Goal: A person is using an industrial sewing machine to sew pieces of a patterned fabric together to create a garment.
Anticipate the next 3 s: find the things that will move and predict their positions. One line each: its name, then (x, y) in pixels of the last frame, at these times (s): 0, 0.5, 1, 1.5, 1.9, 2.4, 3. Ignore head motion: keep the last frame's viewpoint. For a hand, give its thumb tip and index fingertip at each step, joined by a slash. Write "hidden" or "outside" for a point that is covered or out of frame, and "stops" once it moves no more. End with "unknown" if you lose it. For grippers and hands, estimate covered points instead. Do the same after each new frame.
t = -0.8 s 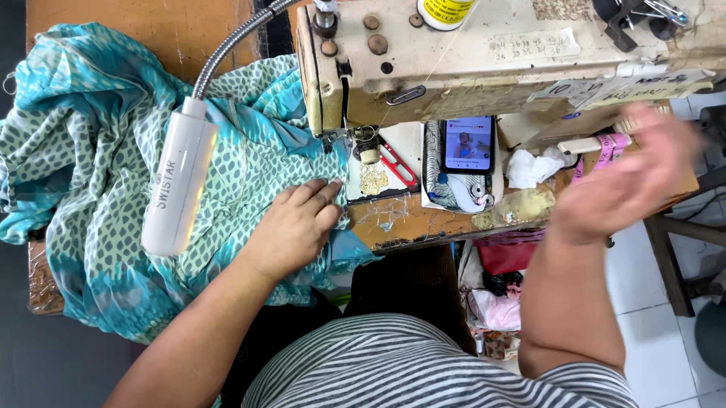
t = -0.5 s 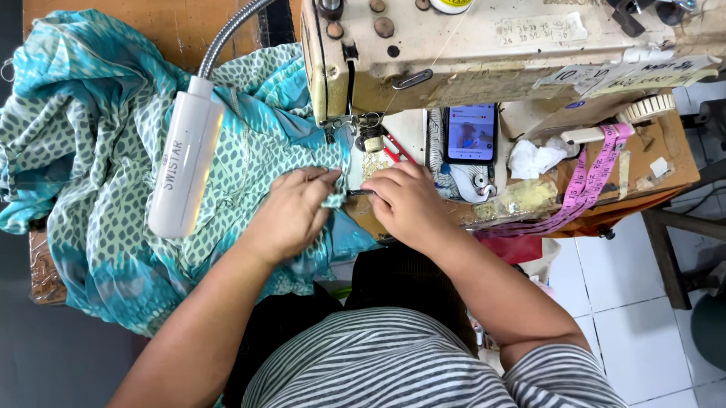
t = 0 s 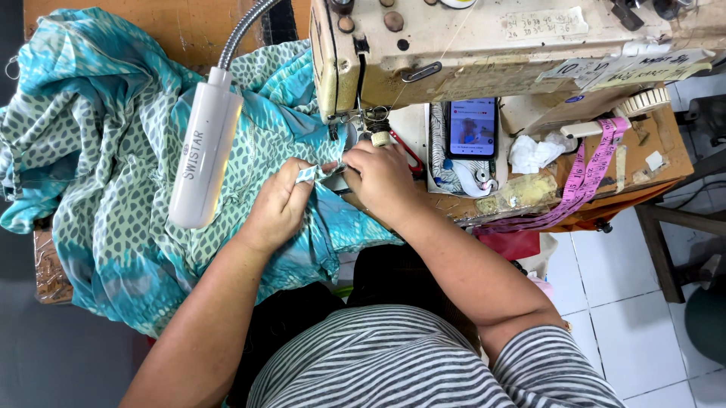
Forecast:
left hand: (307, 179)/(312, 179) (340, 204)/(338, 194) (358, 208)/(338, 167) (361, 200)/(336, 152) (361, 198)/(336, 148) stops
right hand: (346, 171)/(343, 164) (356, 177)/(342, 169) (355, 137)/(355, 136) (347, 123)/(359, 110) (344, 132)/(349, 136) (355, 140)/(346, 140) (358, 147)/(343, 128)

